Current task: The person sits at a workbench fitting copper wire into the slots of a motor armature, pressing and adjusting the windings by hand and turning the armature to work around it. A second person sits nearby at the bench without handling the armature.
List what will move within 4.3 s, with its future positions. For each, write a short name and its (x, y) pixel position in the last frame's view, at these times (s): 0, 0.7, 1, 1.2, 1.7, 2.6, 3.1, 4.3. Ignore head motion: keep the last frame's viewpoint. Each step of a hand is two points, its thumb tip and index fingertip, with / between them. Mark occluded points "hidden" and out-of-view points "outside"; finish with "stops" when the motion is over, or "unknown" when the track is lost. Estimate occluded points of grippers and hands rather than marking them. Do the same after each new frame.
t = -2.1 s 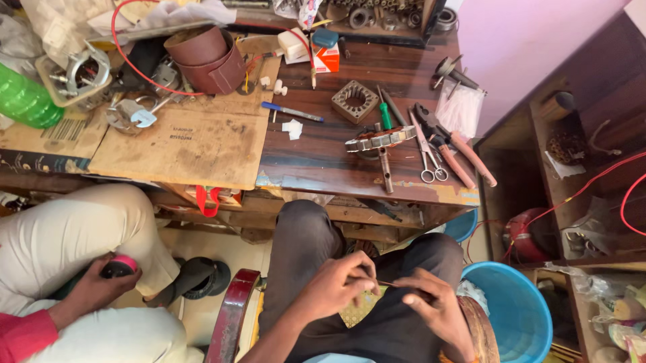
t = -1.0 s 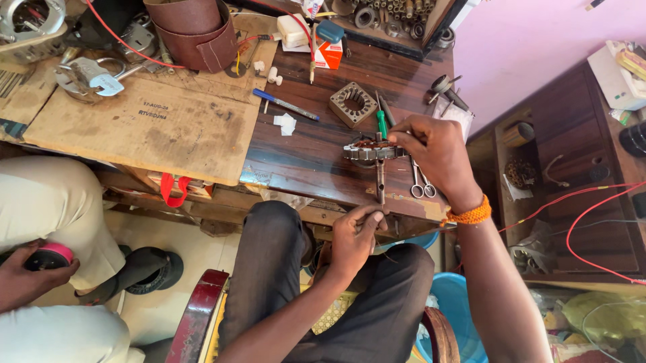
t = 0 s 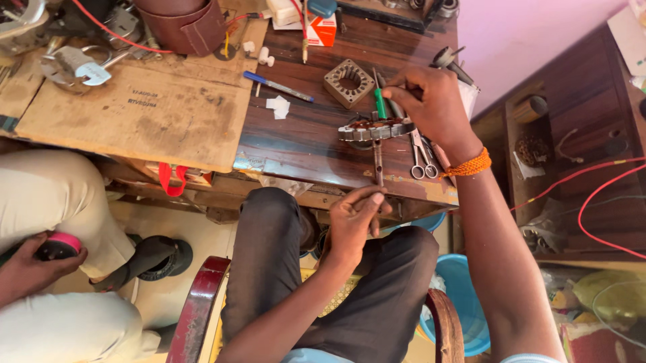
left hand: (379, 198)/(384, 191) (380, 190)/(384, 185) (389, 198)/(393, 193) (391, 198)/(394, 193) (387, 188)/(391, 183) (372, 187)/(376, 183) (383, 195)/(385, 191) (378, 149)/(384, 124)
right hand: (386, 92)/(391, 89) (385, 86)/(388, 82) (396, 87)/(401, 85) (393, 85)/(398, 82) (382, 88)/(386, 85) (413, 112)/(411, 110) (393, 106)/(396, 109) (401, 141)/(404, 135)

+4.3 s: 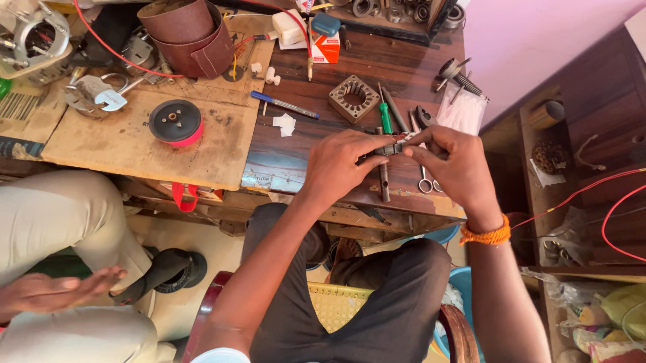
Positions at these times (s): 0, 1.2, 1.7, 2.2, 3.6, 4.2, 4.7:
left hand: (386, 161)/(391, 137) (372, 158)/(380, 134) (373, 153)/(375, 133) (358, 148)/(353, 149) (369, 133)/(364, 139) (383, 154)/(374, 165) (379, 156)/(370, 164)
right hand: (409, 153)/(412, 146) (395, 169)/(389, 160) (393, 182)/(388, 176) (400, 175)/(397, 166) (391, 175)/(391, 166) (398, 177)/(397, 167) (407, 180)/(405, 171)

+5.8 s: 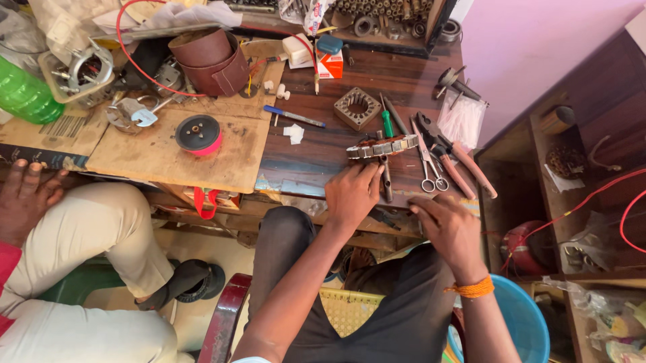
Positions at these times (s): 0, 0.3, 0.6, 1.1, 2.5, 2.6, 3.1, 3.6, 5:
left hand: (378, 169)/(375, 168) (383, 175)/(372, 167) (335, 177)/(334, 151) (386, 161)/(393, 139) (374, 160)/(380, 138) (375, 160)/(381, 138) (381, 159)/(386, 136) (364, 167)/(348, 155) (397, 173)/(399, 168)
right hand: (416, 209)/(414, 200) (447, 206)/(444, 194) (433, 171)/(429, 169) (407, 166)/(413, 157) (418, 174)/(421, 168) (413, 174)/(414, 167) (408, 176)/(403, 166) (411, 175)/(406, 168) (407, 165)/(400, 158)

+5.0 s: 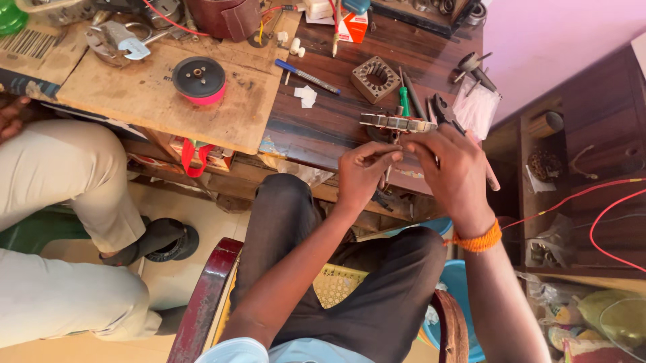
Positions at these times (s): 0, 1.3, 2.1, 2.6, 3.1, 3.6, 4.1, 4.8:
left hand: (398, 154)/(399, 150) (386, 157)/(380, 156) (392, 139)/(397, 114) (393, 136)/(395, 120) (388, 139)/(396, 117) (390, 134)/(393, 114) (367, 145)/(356, 118) (358, 159)/(368, 147)
right hand: (414, 147)/(409, 139) (419, 106)/(420, 103) (416, 110)/(416, 110) (417, 108)/(418, 105) (421, 131)/(422, 131) (419, 134)/(420, 133) (399, 147)/(401, 140) (404, 148)/(407, 140)

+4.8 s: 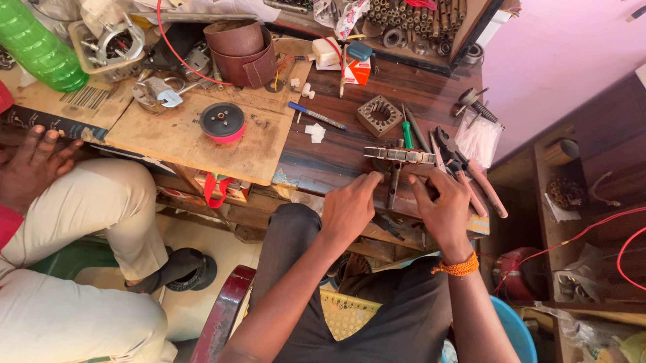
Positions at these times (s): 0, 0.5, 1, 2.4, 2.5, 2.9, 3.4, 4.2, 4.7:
left hand: (368, 190)/(377, 178) (371, 200)/(381, 185) (366, 204)/(378, 189) (351, 216)/(362, 199) (352, 216)/(366, 199) (355, 214)/(370, 194) (353, 209)/(372, 192) (355, 190)/(349, 165) (399, 180)/(411, 169)
right hand: (412, 178)/(415, 170) (414, 176)/(416, 168) (414, 176)/(416, 170) (408, 183)/(411, 183) (407, 182)/(411, 180) (412, 180)/(414, 184) (403, 178)/(404, 171) (403, 185)/(403, 176) (423, 198)/(424, 188)

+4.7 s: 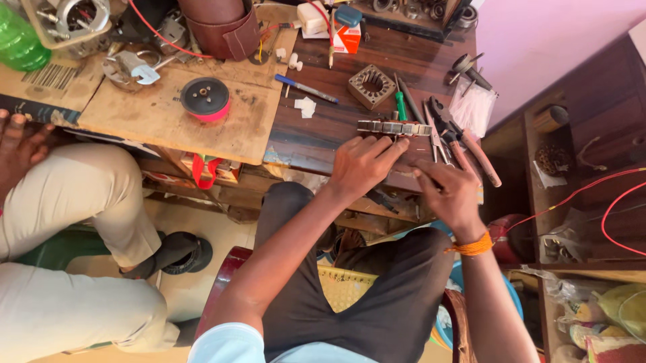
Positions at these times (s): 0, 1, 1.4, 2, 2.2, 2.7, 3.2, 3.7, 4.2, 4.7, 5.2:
left hand: (392, 154)/(404, 142) (395, 140)/(393, 146) (392, 139)/(390, 143) (389, 145)/(410, 104) (385, 149)/(405, 109) (388, 150)/(403, 113) (387, 150)/(400, 116) (394, 151)/(403, 130) (389, 157)/(399, 133) (380, 161)/(395, 130) (374, 162)/(396, 133)
right hand: (417, 171)/(417, 161) (404, 113)/(409, 111) (399, 108)/(402, 107) (411, 111)/(413, 110) (425, 122)/(429, 123) (411, 154)/(414, 148) (409, 158)/(408, 152) (415, 163)/(416, 156) (409, 169)/(410, 166) (418, 164)/(413, 158) (403, 167)/(404, 155)

